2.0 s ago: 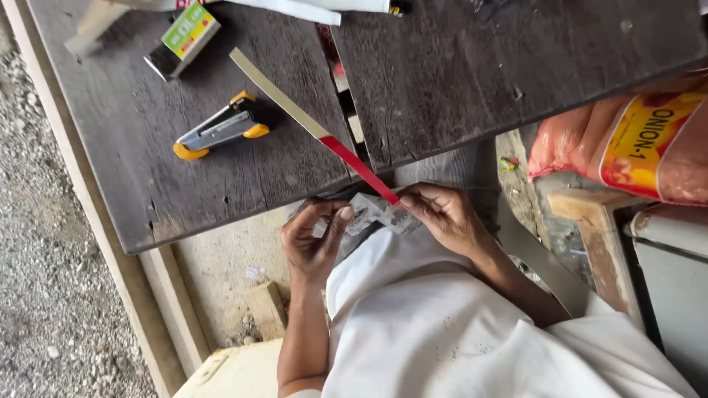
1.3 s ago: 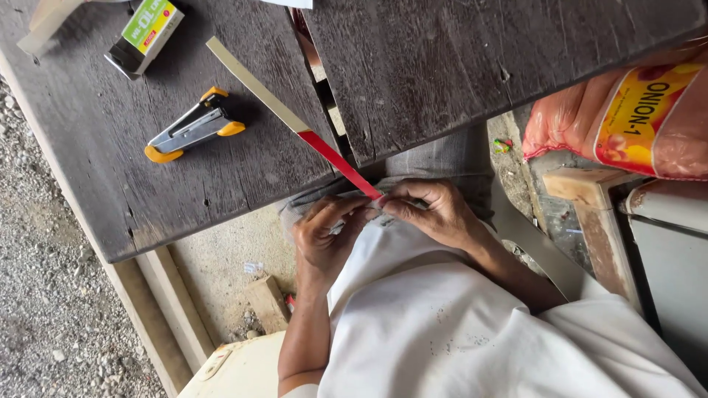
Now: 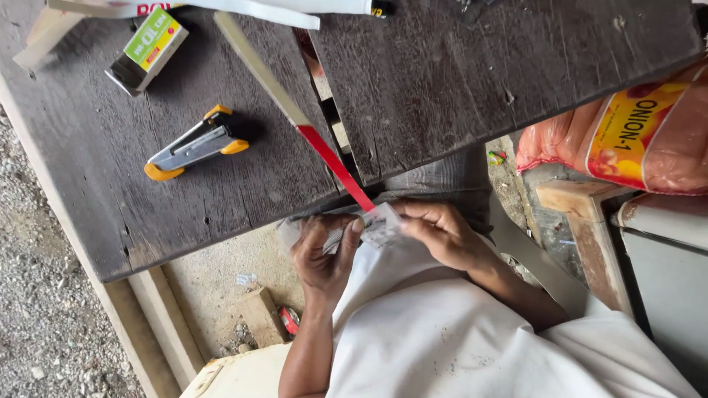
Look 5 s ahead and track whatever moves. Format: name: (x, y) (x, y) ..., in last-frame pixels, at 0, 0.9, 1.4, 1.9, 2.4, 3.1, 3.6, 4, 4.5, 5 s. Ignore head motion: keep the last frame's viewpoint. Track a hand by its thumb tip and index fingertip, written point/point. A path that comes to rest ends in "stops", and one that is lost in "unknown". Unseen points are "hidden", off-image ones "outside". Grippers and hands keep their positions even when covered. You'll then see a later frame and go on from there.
red and beige cardboard strip: (297, 117) (314, 115) (329, 100) (340, 95) (344, 89) (317, 109) (316, 113) (319, 118) (303, 135) (320, 106)
grey and orange stapler: (196, 146) (196, 146) (209, 159) (337, 244) (341, 234) (342, 222) (363, 224) (369, 219) (358, 221) (350, 219)
small clear plastic packet: (379, 224) (376, 224) (385, 211) (389, 205) (392, 203) (387, 211) (392, 210) stops
left hand: (359, 223)/(358, 225) (338, 247)/(333, 231) (234, 174)/(204, 139) (328, 257)/(351, 229) (334, 247)/(348, 214) (347, 234)/(339, 201) (376, 233)/(363, 198) (382, 229)/(367, 198) (371, 224)/(361, 193) (357, 228)/(350, 196)
right hand: (396, 222)/(377, 223) (390, 216)/(386, 224) (399, 203)/(387, 200) (402, 195)/(392, 191) (407, 192)/(396, 190) (399, 204)/(400, 215) (398, 205)/(396, 212) (394, 203)/(392, 210) (395, 203)/(391, 208) (408, 199)/(405, 205)

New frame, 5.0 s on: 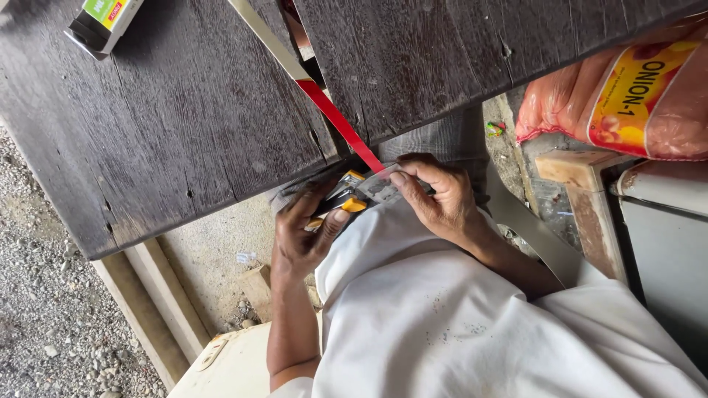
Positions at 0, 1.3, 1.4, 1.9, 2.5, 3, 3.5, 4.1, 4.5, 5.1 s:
red and beige cardboard strip: (301, 77) (287, 91) (289, 90) (304, 123) (309, 94) (312, 98) (336, 119) (304, 106) (329, 76) (327, 86)
grey and orange stapler: (337, 199) (366, 188) (365, 187) (360, 191) (340, 211) (173, 124) stops
small clear plastic packet: hidden hidden hidden hidden hidden hidden hidden (250, 125) (296, 200) (377, 193)
left hand: (345, 208)/(337, 175) (370, 198)/(358, 172) (369, 196)/(358, 171) (372, 195)/(362, 178) (348, 229)/(337, 193) (207, 123)/(147, 58) outside (254, 143)/(221, 151) (291, 221)/(281, 213) (375, 205)/(365, 195)
right hand: (398, 177)/(395, 183) (384, 175)/(384, 180) (383, 176)/(379, 180) (376, 199)/(371, 174) (384, 202)/(376, 177) (390, 187)/(383, 182) (387, 181)/(385, 173) (382, 184)/(375, 178) (386, 178)/(383, 165) (392, 174)/(384, 181)

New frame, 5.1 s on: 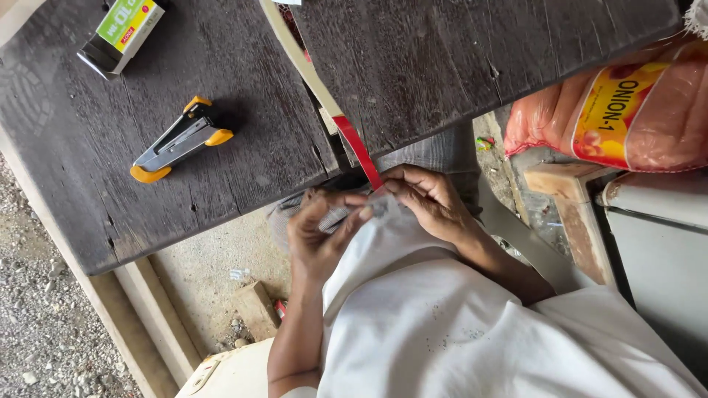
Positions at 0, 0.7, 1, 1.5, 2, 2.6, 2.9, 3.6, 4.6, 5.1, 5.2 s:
red and beige cardboard strip: (327, 104) (317, 118) (304, 116) (310, 115) (315, 112) (312, 101) (311, 100) (298, 143) (302, 149) (312, 138) (307, 158)
grey and orange stapler: (180, 142) (180, 142) (180, 142) (180, 142) (180, 142) (346, 207) (355, 200) (370, 200) (360, 205) (251, 213) (208, 174)
small clear plastic packet: (376, 205) (380, 205) (383, 199) (385, 203) (380, 200) (385, 193) (387, 188) hidden hidden hidden hidden
left hand: (375, 216)/(365, 207) (379, 190)/(369, 181) (378, 186)/(371, 187) (378, 187)/(373, 182) (205, 168)/(136, 132) (353, 224)/(339, 191) (361, 218)/(349, 182) (380, 212)/(368, 186) (377, 207)/(370, 190) (263, 227)/(242, 196) (215, 192)/(188, 153)
right hand: (391, 187)/(382, 193) (385, 192)/(380, 196) (392, 181)/(384, 193) (390, 192)/(385, 193) (395, 189)/(388, 190) (400, 182)/(394, 186) (399, 183)/(387, 182) (390, 190)/(387, 194) (373, 210)/(368, 191) (388, 205)/(383, 194) (387, 206)/(383, 197)

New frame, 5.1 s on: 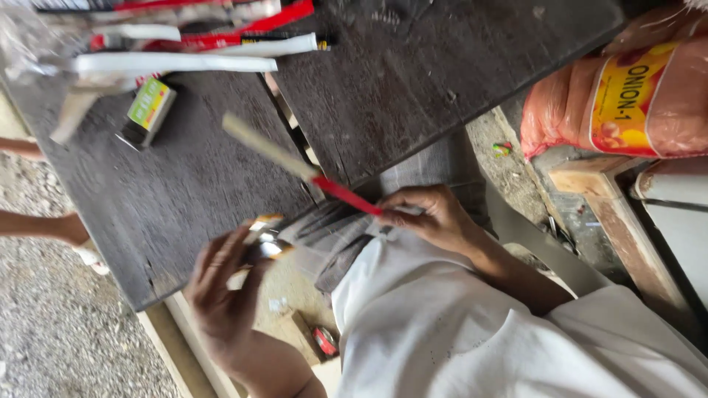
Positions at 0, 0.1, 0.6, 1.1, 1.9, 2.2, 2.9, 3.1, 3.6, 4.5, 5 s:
red and beige cardboard strip: (305, 171) (302, 189) (308, 174) (312, 171) (341, 178) (328, 156) (313, 160) (315, 168) (314, 170) (317, 154) (313, 142)
grey and orange stapler: (258, 243) (218, 214) (206, 201) (193, 189) (193, 189) (193, 189) (193, 189) (193, 189) (193, 189) (193, 189) (269, 221)
small clear plastic packet: hidden hidden hidden outside (202, 255) (275, 279) (375, 217) (373, 221) (382, 218) (380, 214) (380, 208)
left hand: (268, 255)/(245, 230) (224, 229)/(198, 200) (241, 70)/(236, 34) outside (218, 271)/(201, 271) (269, 294)/(257, 293) (366, 216)/(358, 212) (365, 233)/(354, 226) (375, 209)/(370, 206) (236, 225)/(209, 215) (278, 230)/(251, 201)
right hand: (381, 223)/(376, 213) (380, 224)/(376, 215) (378, 212)/(374, 207) (381, 201)/(378, 200) (381, 205)/(376, 199) (381, 197)/(369, 197) (385, 196)/(377, 204) (385, 196)/(375, 204) (391, 200)/(388, 214) (384, 201)/(381, 209) (386, 198)/(385, 203)

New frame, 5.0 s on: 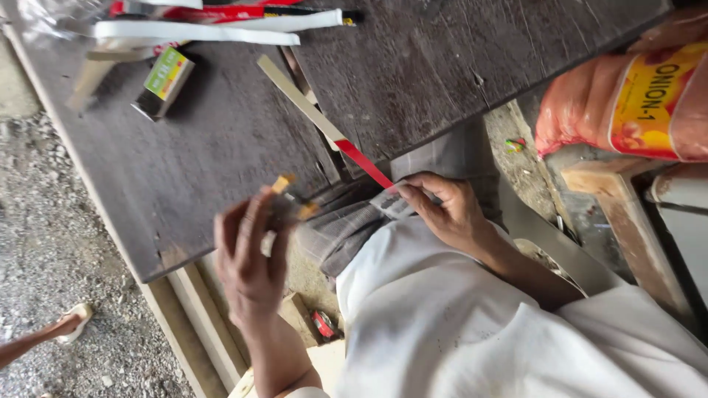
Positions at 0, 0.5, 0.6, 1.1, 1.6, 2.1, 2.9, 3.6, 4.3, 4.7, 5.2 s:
red and beige cardboard strip: (330, 132) (333, 124) (332, 128) (320, 142) (317, 164) (313, 168) (330, 189) (331, 156) (333, 155) (333, 157) (334, 143)
grey and orange stapler: (281, 210) (359, 210) (360, 210) (369, 208) (372, 206) (368, 205) (367, 212) (209, 136) stops
left hand: (290, 219)/(265, 189) (368, 224)/(351, 190) (369, 225)/(352, 192) (376, 220)/(360, 188) (381, 213)/(365, 190) (377, 208)/(366, 191) (381, 214)/(374, 200) (228, 150)/(201, 109) outside outside (207, 10)/outside
right hand: (400, 194)/(398, 198) (408, 189)/(404, 193) (408, 187)/(404, 191) (401, 190)/(397, 194) (394, 189)/(390, 194) (395, 193)/(388, 190) (388, 232)/(377, 198) (400, 190)/(397, 195) (401, 181)/(395, 184) stops

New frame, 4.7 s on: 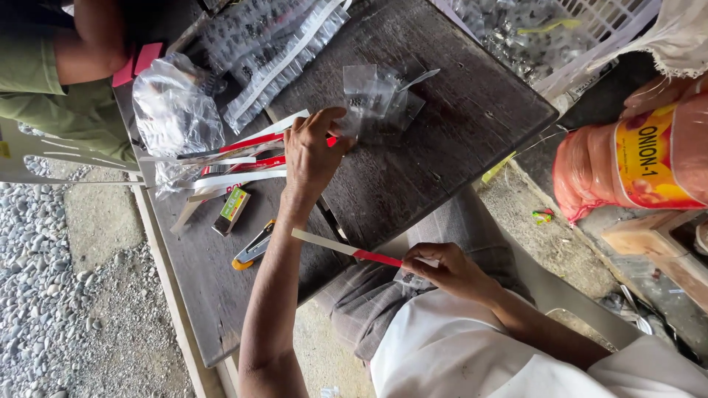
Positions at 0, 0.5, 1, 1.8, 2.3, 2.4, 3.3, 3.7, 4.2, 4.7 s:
red and beige cardboard strip: (350, 250) (349, 239) (357, 213) (370, 227) (346, 250) (347, 251) (356, 239) (352, 243) (355, 240) (357, 239)
small clear plastic packet: (352, 124) (269, 159) (323, 250) outside (390, 289) (399, 290) (396, 286) (397, 285) (402, 285) (403, 284)
left hand: (351, 141)/(343, 113) (258, 176)/(255, 162) (364, 366)/(363, 366) outside/(418, 395) (383, 296)/(379, 281) (388, 290)/(383, 280) (389, 282)/(383, 275) (387, 278)/(383, 276) (386, 280)/(379, 275) (269, 253)/(243, 232)
right hand: (408, 265)/(401, 268) (405, 265)/(399, 268) (414, 252)/(401, 265) (410, 261)/(402, 263) (410, 279)/(404, 279) (410, 279)/(403, 281) (398, 273)/(396, 278) (392, 277)/(388, 278) (412, 275)/(408, 277) (414, 270)/(411, 271)

